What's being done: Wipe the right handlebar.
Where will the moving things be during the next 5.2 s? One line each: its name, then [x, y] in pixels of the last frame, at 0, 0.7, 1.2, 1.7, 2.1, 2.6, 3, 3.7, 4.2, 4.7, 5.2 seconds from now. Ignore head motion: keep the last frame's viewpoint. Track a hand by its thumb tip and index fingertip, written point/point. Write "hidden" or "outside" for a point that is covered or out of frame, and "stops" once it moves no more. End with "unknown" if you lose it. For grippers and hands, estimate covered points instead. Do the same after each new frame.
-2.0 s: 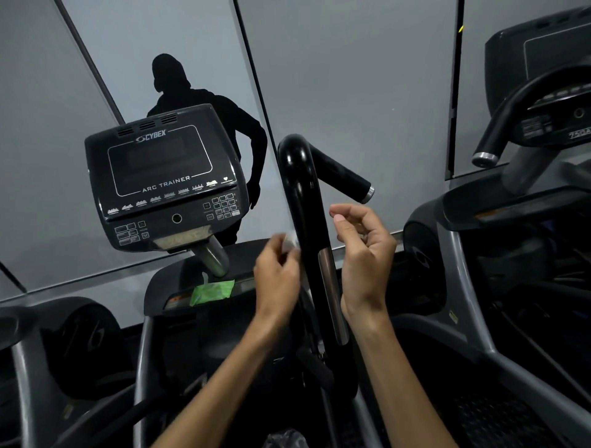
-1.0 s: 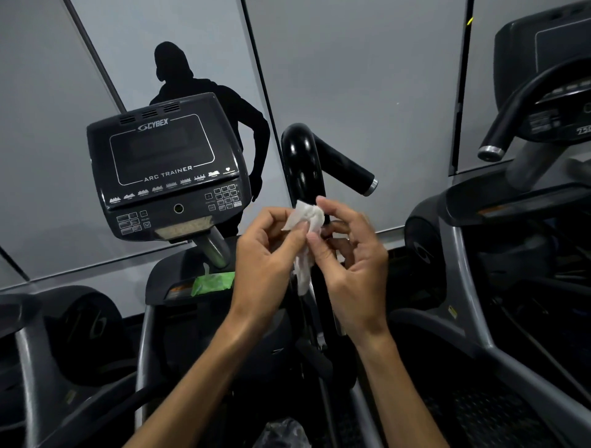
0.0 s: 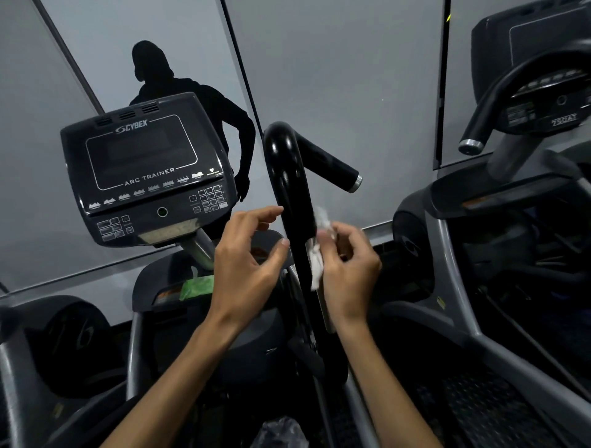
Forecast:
white cleaning wipe: [319, 240] [314, 231] [303, 242] [283, 228] [264, 244] [240, 257] [239, 256] [234, 243] [241, 275] [289, 240] [286, 187]
left hand: [286, 239]/[282, 209] [287, 246]/[282, 214] [281, 248]/[277, 220] [275, 245]/[272, 223] [254, 237]/[256, 225] [238, 229]/[235, 204] [230, 236]/[235, 215] [243, 260]/[245, 241] [246, 265]/[253, 251] [282, 263]/[292, 228] [282, 205]/[280, 180]
right hand: [319, 229]/[322, 226] [310, 219]/[318, 221] [291, 238]/[298, 243] [274, 215]/[287, 216] [292, 253]/[294, 231] [252, 253]/[268, 242] [255, 244]/[255, 249] [234, 239]/[218, 234] [251, 273]/[249, 261] [290, 245]/[290, 226] [330, 223]/[318, 219]

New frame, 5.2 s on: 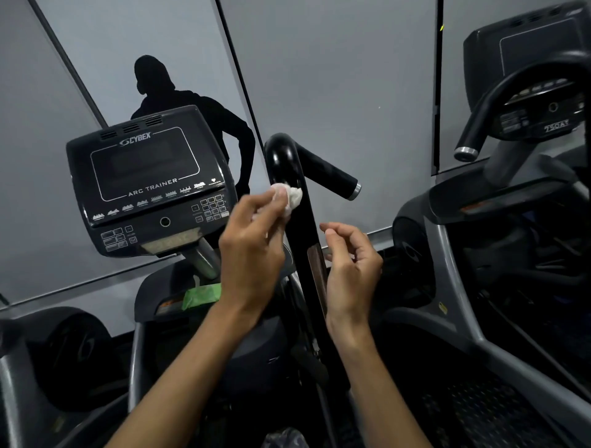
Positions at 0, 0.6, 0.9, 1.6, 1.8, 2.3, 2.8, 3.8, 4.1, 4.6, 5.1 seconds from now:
white cleaning wipe: [287, 197] [303, 231] [306, 245] [315, 236] [316, 248] [310, 256] [316, 249] [321, 247] stops
left hand: [284, 214]/[282, 190] [296, 250]/[298, 235] [305, 265]/[308, 254] [309, 255]/[313, 241] [314, 258]/[320, 242] [299, 262]/[298, 232] [290, 273]/[295, 233] [289, 260]/[298, 232] [291, 262]/[299, 232] [290, 265]/[298, 230] [269, 274]/[297, 230]
right hand: [331, 231]/[319, 227] [327, 234]/[319, 235] [327, 237]/[320, 237] [332, 245]/[330, 241] [330, 252]/[329, 238] [309, 254]/[318, 242] [324, 243]/[325, 241] [317, 245]/[319, 247] [321, 245]/[321, 251] [319, 259]/[322, 252] [323, 249]/[324, 252]

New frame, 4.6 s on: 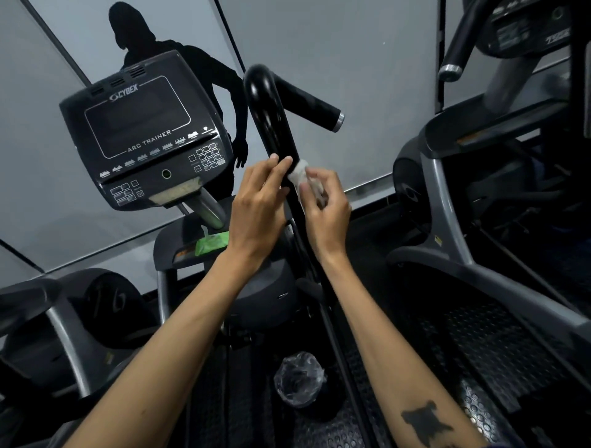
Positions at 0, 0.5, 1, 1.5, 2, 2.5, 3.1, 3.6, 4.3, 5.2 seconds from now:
white cleaning wipe: [303, 176] [304, 175] [300, 180] [300, 180] [299, 189] [307, 189] [302, 191] [306, 201] [312, 205] [306, 207]
left hand: [277, 190]/[282, 157] [260, 199]/[280, 157] [266, 207]/[281, 160] [264, 209]/[281, 160] [259, 212]/[279, 160] [263, 212]/[280, 161] [267, 207]/[283, 161] [272, 212]/[282, 161] [276, 219]/[285, 161] [288, 253]/[279, 205]
right hand: [303, 182]/[305, 176] [306, 172]/[307, 176] [293, 181]/[299, 169] [299, 184]/[305, 172] [299, 198]/[300, 192] [306, 190]/[310, 185] [308, 194]/[308, 189] [309, 205]/[309, 199] [314, 206]/[314, 202] [309, 212]/[311, 203]

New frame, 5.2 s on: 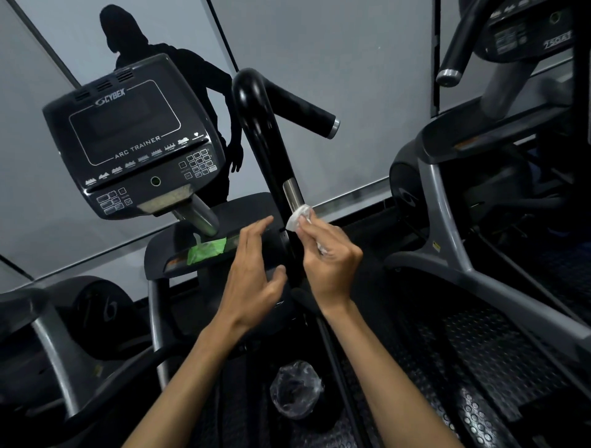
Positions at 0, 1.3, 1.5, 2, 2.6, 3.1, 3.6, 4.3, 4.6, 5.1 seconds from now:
white cleaning wipe: [299, 219] [316, 234] [307, 235] [310, 242] [316, 248] [324, 253] [319, 249] [325, 246] [322, 242] [309, 213]
left hand: [280, 267]/[271, 217] [278, 246]/[281, 198] [282, 248]/[281, 199] [297, 260]/[282, 198] [298, 263]/[282, 200] [297, 264]/[283, 201] [297, 265]/[281, 201] [301, 262]/[280, 201] [301, 262]/[285, 200] [300, 264]/[279, 203]
right hand: [303, 224]/[305, 215] [318, 236]/[322, 225] [306, 242]/[309, 232] [310, 251]/[318, 237] [319, 252]/[320, 239] [329, 254]/[323, 248] [323, 250]/[316, 237] [321, 233]/[314, 227] [318, 230]/[312, 226] [310, 221]/[308, 209]

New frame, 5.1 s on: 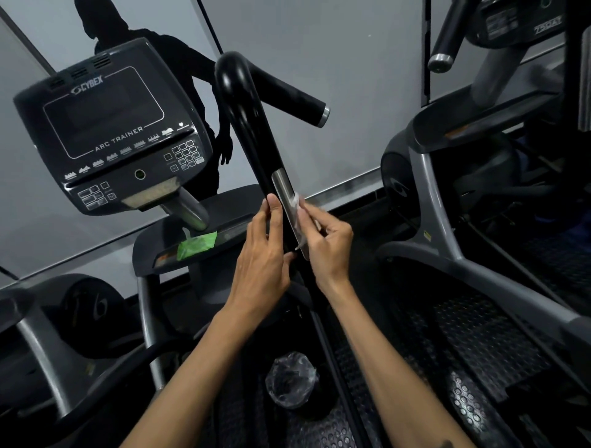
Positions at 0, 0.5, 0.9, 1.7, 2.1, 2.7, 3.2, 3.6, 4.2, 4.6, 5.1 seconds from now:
white cleaning wipe: [299, 205] [299, 204] [285, 174] [277, 170] [274, 189] [269, 190] [272, 201] [273, 214] [262, 183] [267, 186] [281, 220]
left hand: [291, 257]/[268, 194] [292, 258]/[271, 194] [291, 257]/[271, 195] [256, 225]/[255, 190] [266, 209]/[265, 189] [246, 182]/[252, 167] [257, 192]/[260, 191] [260, 205]/[267, 208] [253, 173]/[253, 179] [257, 177]/[260, 188] [270, 205]/[275, 220]
right hand: [301, 213]/[298, 200] [296, 186]/[290, 189] [281, 176]/[279, 162] [280, 177]/[285, 163] [282, 201]/[275, 178] [302, 193]/[291, 183] [294, 195]/[283, 180] [303, 195]/[292, 180] [299, 197]/[289, 183] [291, 190]/[281, 179] [302, 193]/[287, 179]

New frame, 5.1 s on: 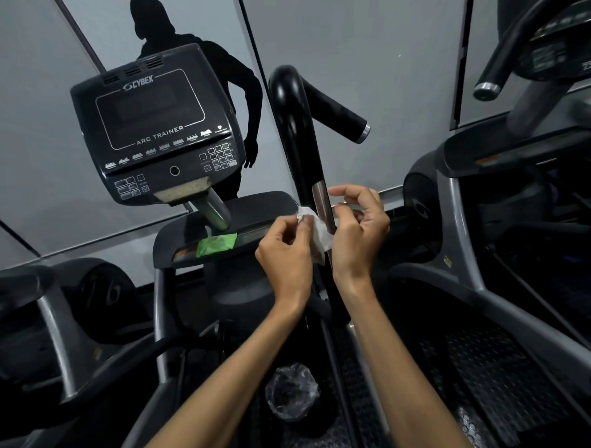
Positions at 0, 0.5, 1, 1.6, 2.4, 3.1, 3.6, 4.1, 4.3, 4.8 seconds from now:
white cleaning wipe: [315, 231] [313, 209] [309, 216] [318, 234] [318, 240] [318, 268] [314, 262] [319, 249] [319, 283] [311, 244]
left hand: [306, 215]/[309, 230] [309, 197]/[302, 204] [298, 202]/[301, 213] [311, 223]/[312, 228] [307, 228]/[308, 233] [311, 254]/[312, 251] [312, 249]/[337, 253] [306, 240]/[316, 249] [316, 267]/[334, 268] [310, 253]/[323, 231]
right hand: [339, 207]/[329, 192] [335, 199]/[327, 190] [331, 208]/[321, 194] [350, 215]/[342, 201] [345, 219]/[331, 209] [346, 232]/[337, 220] [359, 237]/[352, 226] [360, 241]/[355, 231] [357, 240]/[351, 231] [351, 236]/[347, 226]

